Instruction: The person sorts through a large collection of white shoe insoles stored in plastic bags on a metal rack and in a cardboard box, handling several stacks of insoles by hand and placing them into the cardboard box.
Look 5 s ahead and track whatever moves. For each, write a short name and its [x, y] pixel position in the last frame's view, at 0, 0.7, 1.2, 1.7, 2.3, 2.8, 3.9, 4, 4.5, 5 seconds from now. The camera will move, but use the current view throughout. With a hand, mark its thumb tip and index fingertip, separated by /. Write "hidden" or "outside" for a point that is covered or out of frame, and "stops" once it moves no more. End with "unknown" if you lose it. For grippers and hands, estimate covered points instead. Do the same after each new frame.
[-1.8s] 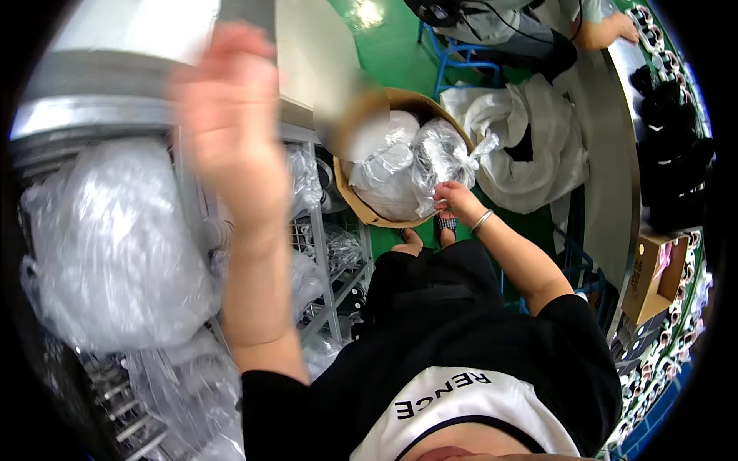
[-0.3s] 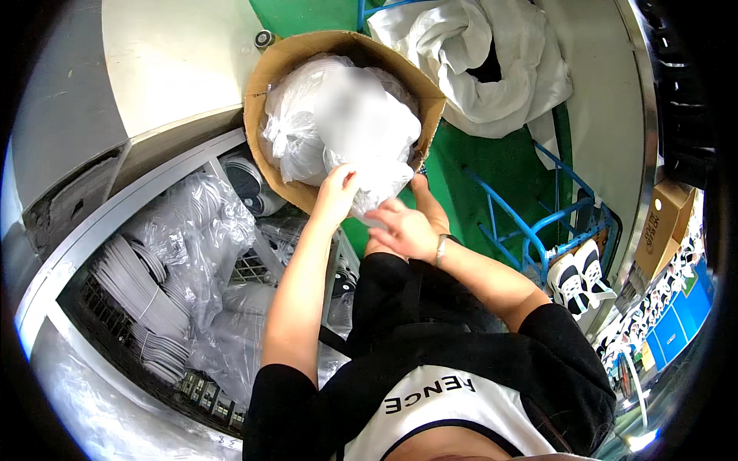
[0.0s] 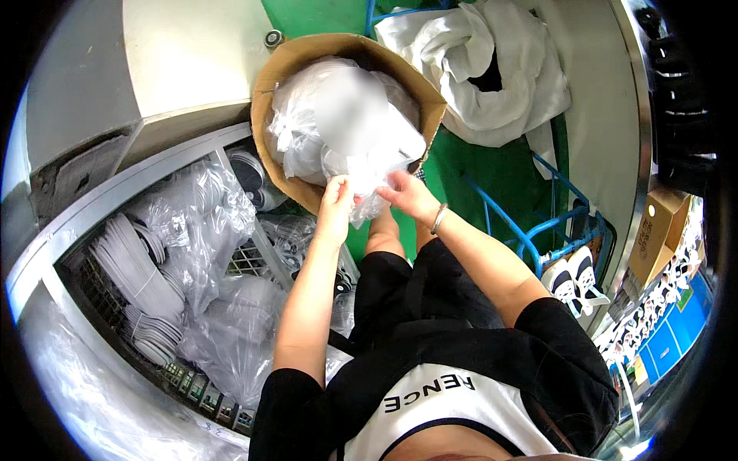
clear bag of white insoles: [375, 150] [340, 173] [340, 198] [322, 208] [314, 229] [315, 298] [404, 242] [397, 237] [368, 243] [371, 248]
tied stack of white insoles: [156, 334] [156, 334] [156, 334] [156, 334] [164, 329] [274, 276] [373, 198] [363, 197] hidden hidden
left hand: [350, 184]/[354, 179] [349, 219]/[352, 211] [314, 244]/[308, 234] [274, 281]/[278, 269] [305, 327]/[283, 319] [268, 328]/[277, 317] [346, 324]/[308, 279] [333, 318]/[295, 275] [225, 314]/[211, 294] [328, 349]/[327, 342]
right hand: [381, 189]/[393, 186] [386, 204]/[376, 189] [392, 179]/[372, 169] [391, 130]/[387, 136] [151, 350]/[158, 294] [335, 252]/[317, 237] [353, 233]/[354, 220] [352, 243]/[356, 218] [478, 267]/[495, 239] [386, 295]/[336, 266]

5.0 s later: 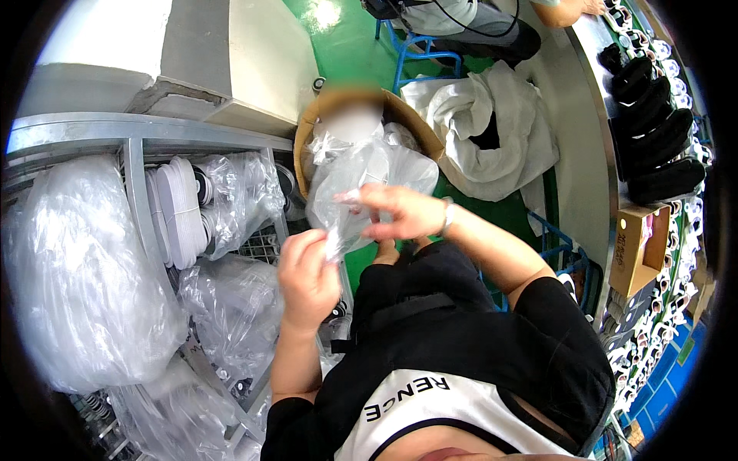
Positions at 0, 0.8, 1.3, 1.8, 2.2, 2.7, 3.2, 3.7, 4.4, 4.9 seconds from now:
clear bag of white insoles: [371, 184] [375, 185] [374, 192] [381, 193] [376, 188] [382, 180] [380, 182] [382, 184] [385, 181] [398, 219]
knotted clear bag of insoles: [344, 129] [344, 129] [344, 129] [344, 129] [344, 129] [344, 129] [344, 129] [344, 129] [344, 129] [349, 143]
left hand: [327, 260]/[329, 247] [363, 211]/[357, 210] [358, 203]/[356, 201] [316, 202]/[312, 208] [333, 193]/[332, 192] [387, 203]/[382, 182] [380, 204]/[379, 206] [378, 198]/[377, 197] [361, 197]/[362, 199] [344, 171]/[327, 153]
right hand: [377, 235]/[346, 198] [364, 220]/[364, 196] [375, 216]/[365, 209] [440, 184]/[440, 188] [418, 165]/[409, 177] [384, 197]/[385, 196] [388, 206]/[382, 195] [383, 203]/[380, 192] [393, 216]/[388, 195] [431, 262]/[429, 247]

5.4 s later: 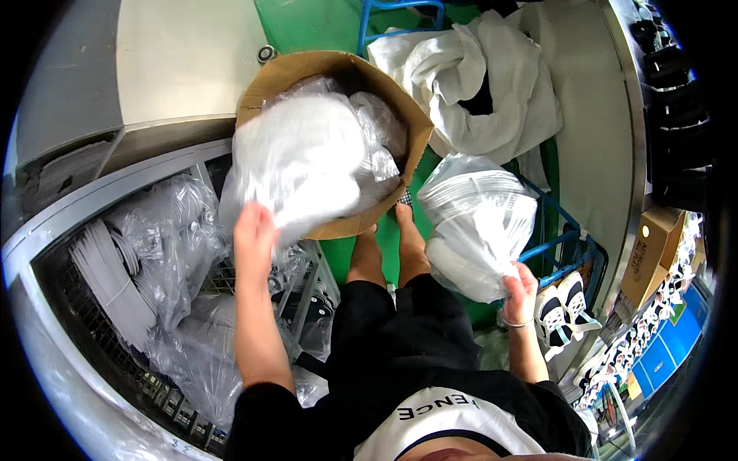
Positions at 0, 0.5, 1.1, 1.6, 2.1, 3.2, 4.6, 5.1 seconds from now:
clear bag of white insoles: [479, 227] [476, 171] [471, 191] [481, 200] [492, 200] [480, 204] hidden hidden
knotted clear bag of insoles: [297, 164] [352, 319] [364, 248] [364, 248] [364, 248] hidden hidden hidden
clear bag of stacked insoles: [371, 173] [371, 173] [371, 173] [333, 165] [366, 317] [374, 256] [405, 265] [360, 243]
clear bag of bundled insoles: [381, 122] [381, 122] [381, 122] [381, 122] [381, 122] [356, 164] [406, 139] [447, 166]
clear bag of white insoles with printed size mark: [314, 88] [314, 88] [314, 88] [314, 88] [314, 88] [314, 88] [314, 88] [315, 120]
left hand: [276, 224]/[270, 219] [336, 333]/[330, 327] [372, 225]/[368, 217] [362, 169]/[360, 164] [319, 356]/[314, 361] [360, 182]/[356, 175] [414, 325]/[411, 317] [299, 120]/[276, 106]
right hand: [507, 277]/[504, 264] [530, 226]/[518, 209] [519, 226]/[509, 216] [528, 242]/[521, 230] [528, 234]/[520, 222] [518, 237]/[513, 229] [494, 165]/[475, 145] [513, 189]/[497, 173]

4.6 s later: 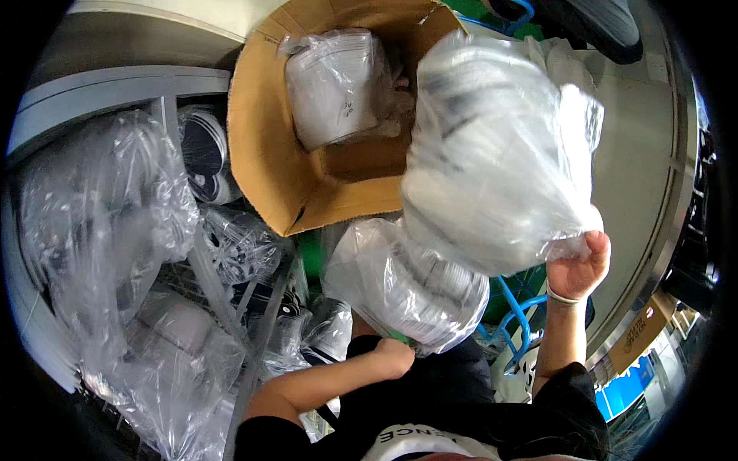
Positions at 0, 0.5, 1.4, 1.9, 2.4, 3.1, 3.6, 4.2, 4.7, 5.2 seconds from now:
clear bag of stacked insoles: [404, 285] [366, 274] stops
clear bag of bundled insoles: [498, 156] [499, 193] [545, 201] [532, 230] [350, 131] [360, 128] [360, 128] [350, 140] [381, 128] [386, 183]
clear bag of white insoles with printed size mark: [337, 88] [345, 84] [370, 289] [350, 295] [360, 274] stops
small pinkish bundle of labels: hidden [404, 60] [404, 60] [404, 60] [404, 60] [396, 60] [502, 92] hidden hidden hidden
left hand: [411, 365]/[408, 354] [322, 75]/[299, 51] [293, 370]/[291, 359] [316, 341]/[312, 334] [296, 260]/[279, 239] [297, 261]/[287, 237] [320, 216]/[314, 203] [350, 162]/[350, 148] [363, 197]/[374, 184] [372, 290]/[383, 273]
right hand: [600, 238]/[586, 204] [573, 250]/[562, 227] [598, 275]/[591, 259] [598, 312]/[594, 281] [357, 174]/[361, 170] [387, 80]/[386, 78] [536, 111]/[537, 103] [506, 136]/[506, 133] [411, 192]/[416, 165] [416, 435]/[414, 424]

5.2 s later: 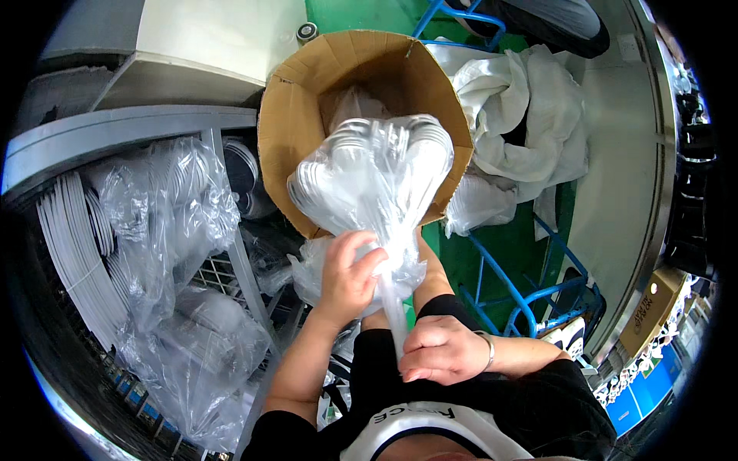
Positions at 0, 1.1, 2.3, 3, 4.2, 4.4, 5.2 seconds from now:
clear bag of bundled insoles: [371, 179] [428, 186] [449, 228] [430, 253] [418, 294] [421, 312] [371, 376]
left hand: [374, 268]/[380, 252] [372, 251]/[348, 236] [336, 258]/[329, 234] [297, 269]/[303, 264] [317, 410]/[332, 382] [322, 383]/[308, 377] outside/[250, 459]
right hand: [409, 379]/[407, 368] [386, 248]/[391, 228] [533, 296]/[529, 273] [487, 369]/[473, 359] [494, 362]/[494, 360] [522, 380]/[520, 349] [490, 296]/[487, 283]

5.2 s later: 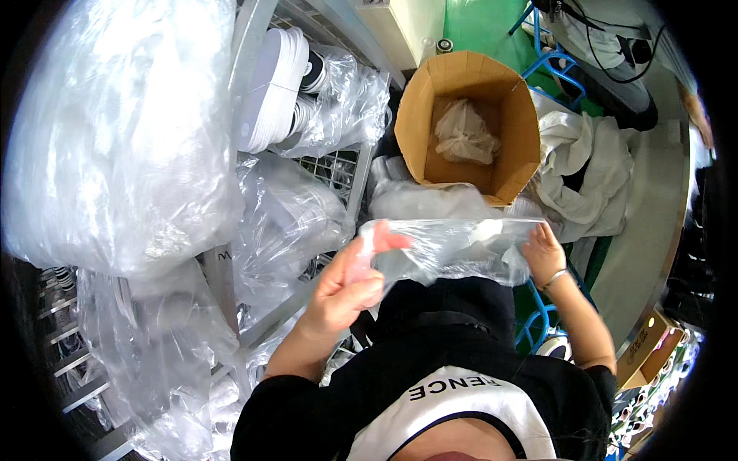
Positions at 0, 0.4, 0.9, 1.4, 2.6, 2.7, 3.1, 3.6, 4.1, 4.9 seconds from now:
clear bag of bundled insoles: [455, 244] [444, 247] [430, 232] [440, 238] [394, 252] [381, 258] [377, 258] [422, 214] [458, 215] [455, 239]
tied stack of white insoles: [274, 88] [274, 88] [274, 88] [274, 88] [274, 88] [274, 88] [303, 77] [461, 277] [471, 270] [509, 264]
left hand: [380, 290]/[386, 223] [377, 285]/[354, 218] [329, 254]/[292, 198] [308, 285]/[274, 238] [311, 289]/[319, 267] [306, 291]/[315, 270] [314, 287]/[323, 266] [336, 270]/[328, 221] [376, 285]/[353, 220] [364, 271]/[340, 210]
right hand: [531, 253]/[531, 245] [467, 222]/[459, 212] [517, 256]/[514, 236] [520, 279]/[521, 253] [354, 137]/[353, 136] [294, 107]/[317, 102] [289, 84]/[331, 75] [476, 261]/[467, 271] [486, 254]/[475, 266] [521, 255]/[507, 258]

